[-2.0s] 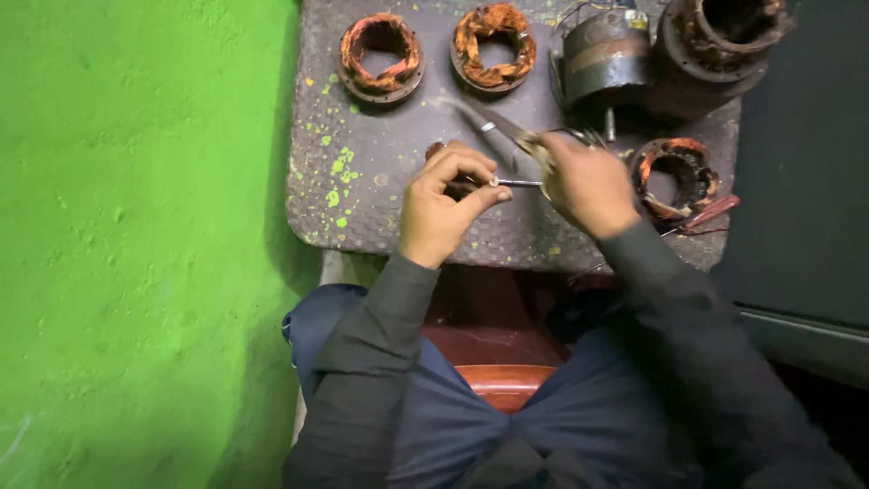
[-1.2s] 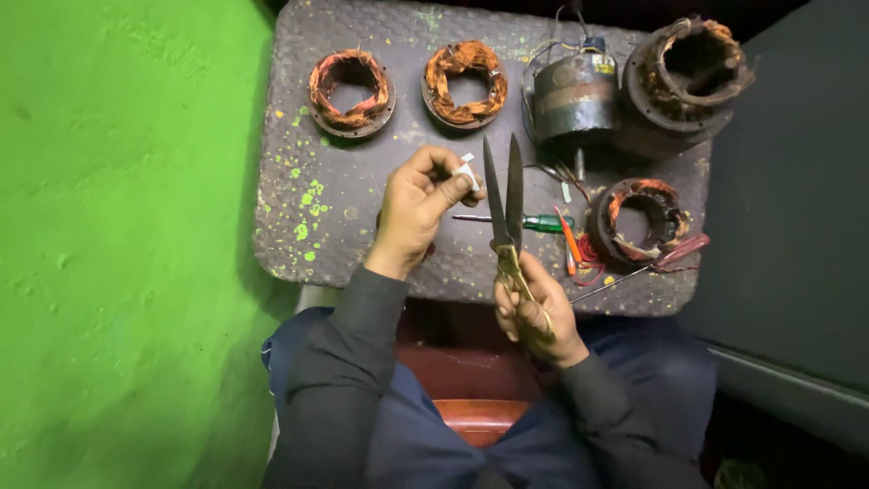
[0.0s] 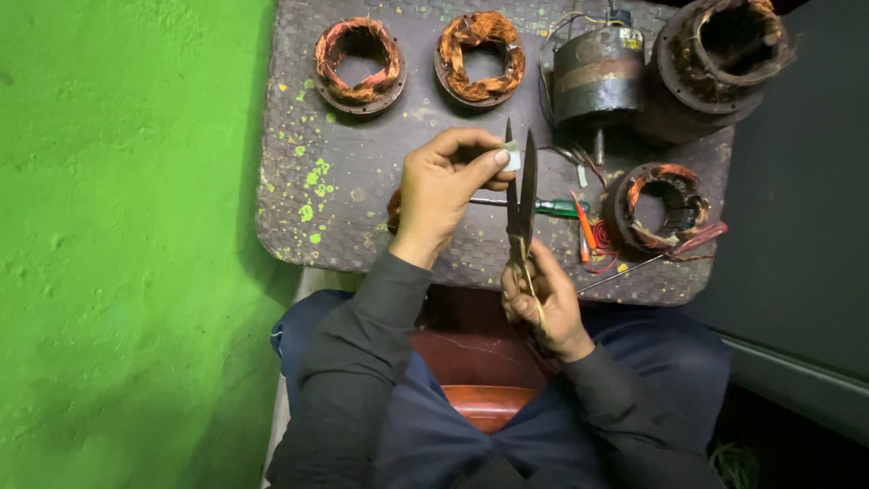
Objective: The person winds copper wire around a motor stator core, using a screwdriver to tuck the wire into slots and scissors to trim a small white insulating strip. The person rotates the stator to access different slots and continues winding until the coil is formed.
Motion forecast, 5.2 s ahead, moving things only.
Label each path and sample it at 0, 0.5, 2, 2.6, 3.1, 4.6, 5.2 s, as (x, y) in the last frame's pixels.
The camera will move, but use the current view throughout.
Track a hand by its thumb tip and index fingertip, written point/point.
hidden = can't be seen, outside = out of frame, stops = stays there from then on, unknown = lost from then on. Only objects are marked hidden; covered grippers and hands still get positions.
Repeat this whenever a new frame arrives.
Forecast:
large scissors with brass handles: (519, 234) (522, 226) (525, 213) (521, 215) (519, 215) (525, 203) (527, 205)
small white insulating strip: (511, 160) (510, 159) (513, 169) (506, 160) (506, 155) (485, 162) (488, 162)
left hand: (498, 155)/(498, 140) (504, 161)/(502, 143) (504, 166)/(505, 152) (499, 161)/(499, 147) (499, 158)/(497, 142) (483, 165)/(488, 151) (481, 158)/(475, 125)
right hand: (517, 304)/(517, 232) (510, 284)/(520, 219) (505, 262)/(521, 207) (510, 270)/(511, 207) (499, 270)/(517, 210) (500, 250)/(520, 197) (505, 248)/(517, 201)

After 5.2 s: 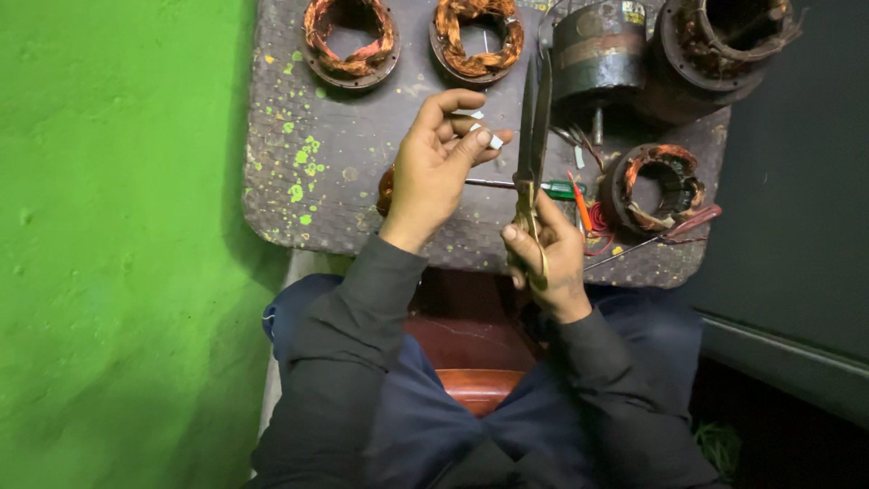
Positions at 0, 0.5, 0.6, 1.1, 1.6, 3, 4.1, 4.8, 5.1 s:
large scissors with brass handles: (528, 185) (523, 190) (521, 193) (513, 205) (511, 204) (508, 197) (502, 191) (523, 171) (522, 168)
left hand: (483, 134)/(477, 99) (500, 150)/(500, 128) (499, 148)/(501, 132) (495, 139)/(497, 127) (493, 134)/(494, 121) (491, 134)/(491, 119) (488, 143)/(486, 126) (480, 144)/(485, 123) (480, 145)/(481, 127)
right hand: (504, 229)/(517, 181) (503, 237)/(514, 185) (502, 240)/(515, 188) (496, 258)/(505, 199) (490, 254)/(506, 195) (486, 245)/(502, 189) (477, 234)/(495, 182) (503, 209)/(534, 163) (513, 204)/(533, 158)

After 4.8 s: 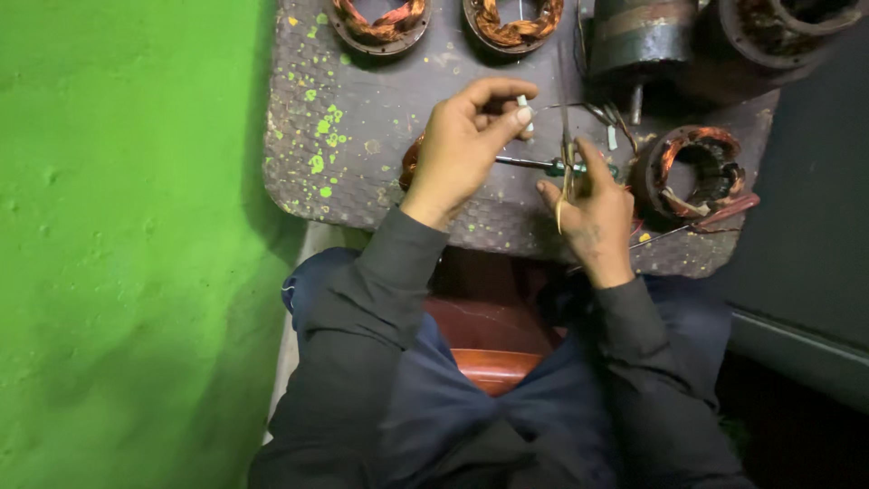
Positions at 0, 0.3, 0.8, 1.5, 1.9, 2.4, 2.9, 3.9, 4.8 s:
small white insulating strip: (524, 113) (532, 115) (528, 145) (549, 169) (532, 170) (463, 189) hidden hidden (441, 198)
stator with copper windings and white slot liners: (413, 163) (413, 163) (413, 163) (413, 163) (442, 177) (426, 183) (424, 181) (422, 183) (413, 183)
left hand: (527, 116)/(533, 93) (527, 117)/(529, 96) (522, 153)/(528, 130) (487, 153)/(484, 118) (467, 173)/(456, 138) (449, 194)/(416, 131) (452, 183)/(416, 129) (450, 182)/(416, 131) (440, 186)/(408, 131)
right hand: (543, 188)/(581, 139) (553, 182)/(579, 133) (557, 186)/(566, 142) (557, 177)/(551, 162) (544, 178)/(539, 168) (474, 195)/(477, 187) (453, 201)/(455, 192) (451, 201)/(452, 194) (455, 197)/(446, 193)

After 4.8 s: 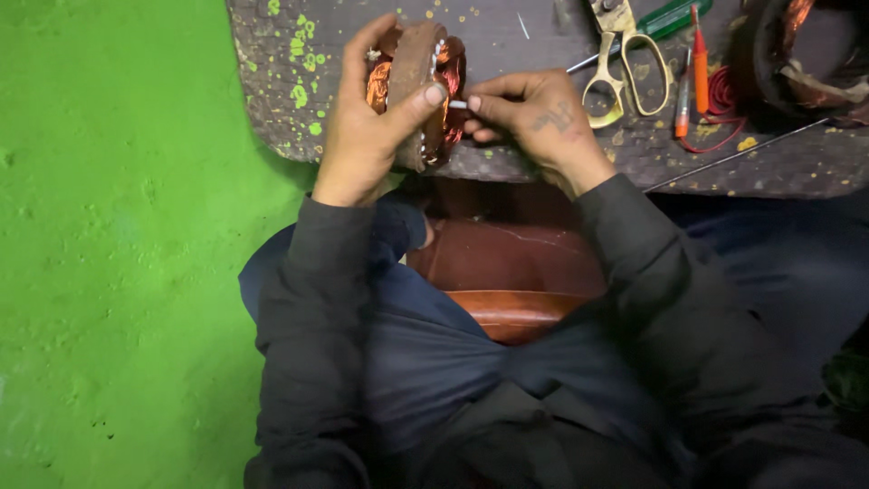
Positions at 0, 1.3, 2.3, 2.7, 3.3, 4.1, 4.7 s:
stator with copper windings and white slot liners: (415, 92) (412, 99) (413, 104) (415, 100) (409, 106) (425, 108) (418, 110)
left hand: (438, 99)/(389, 20) (434, 118)/(379, 37) (439, 115)/(378, 51) (439, 112)/(376, 51) (433, 105)/(374, 46) (428, 84)/(423, 47) (409, 88)/(402, 41)
right hand: (476, 101)/(467, 96) (455, 117)/(460, 103) (466, 108)/(474, 109) (459, 86)/(462, 106) (465, 100)/(474, 97) (471, 110)/(484, 93) (459, 102)/(484, 85)

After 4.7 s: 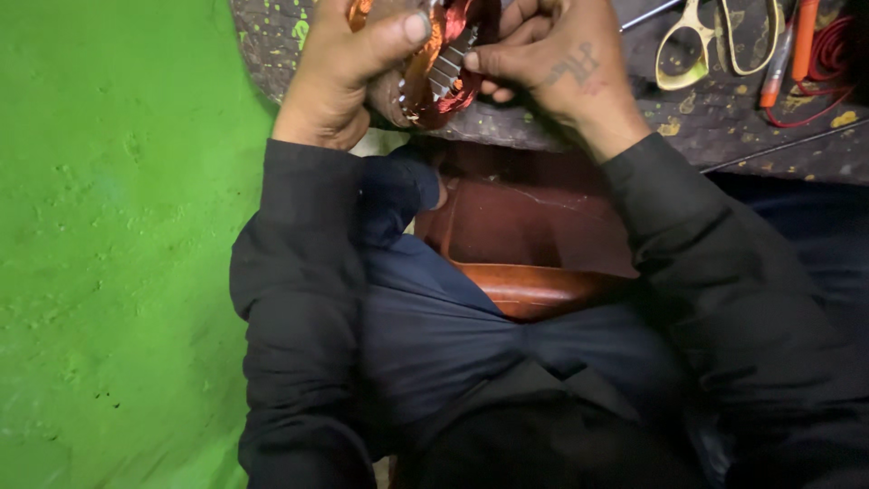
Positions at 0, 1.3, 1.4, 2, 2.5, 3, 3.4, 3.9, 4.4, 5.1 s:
stator with copper windings and white slot liners: (425, 57) (429, 51) (433, 50) (447, 53) (442, 55) (432, 52) (437, 55) (435, 58) (429, 54) (513, 61)
left hand: (412, 29)/outside (454, 47)/outside (459, 38)/outside (472, 67)/outside (470, 73)/outside (439, 72)/outside (450, 70)/outside (407, 67)/outside (403, 57)/outside (424, 114)/(391, 65)
right hand: (475, 50)/(506, 29) (486, 49)/(506, 50) (496, 55)/(513, 45) (505, 55)/(515, 65) (487, 46)/(509, 65) (480, 50)/(506, 38) (488, 59)/(488, 48) (477, 60)/(498, 54) (478, 49)/(494, 42) outside

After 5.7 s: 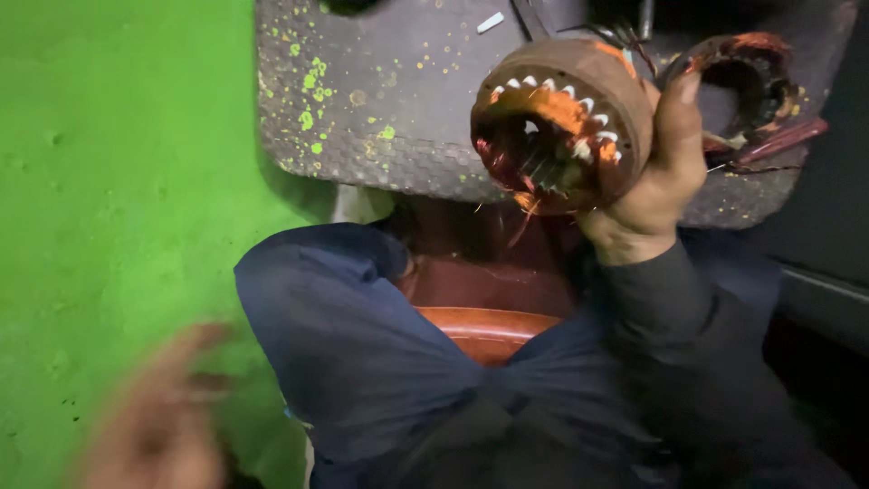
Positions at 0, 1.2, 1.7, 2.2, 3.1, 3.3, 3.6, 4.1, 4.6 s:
stator with copper windings and white slot liners: (562, 128) (537, 220) (537, 211) (520, 205) (567, 138) (579, 160) (580, 162) (621, 137) (591, 146)
left hand: (210, 386)/(194, 351) (530, 218)/(547, 190) (530, 208)/(543, 181) (513, 189)/(522, 165) (527, 201)/(500, 144) (498, 231)/(443, 203) (599, 307)/(564, 252) (471, 361)/(467, 294) (560, 235)/(543, 202)
right hand: (708, 89)/(591, 65) (555, 262)/(558, 236) (533, 249)/(545, 225) (515, 240)/(518, 213) (667, 69)/(617, 83) (705, 89)/(638, 127) (717, 105)/(647, 131) (767, 88)/(682, 128) (726, 96)/(658, 120)

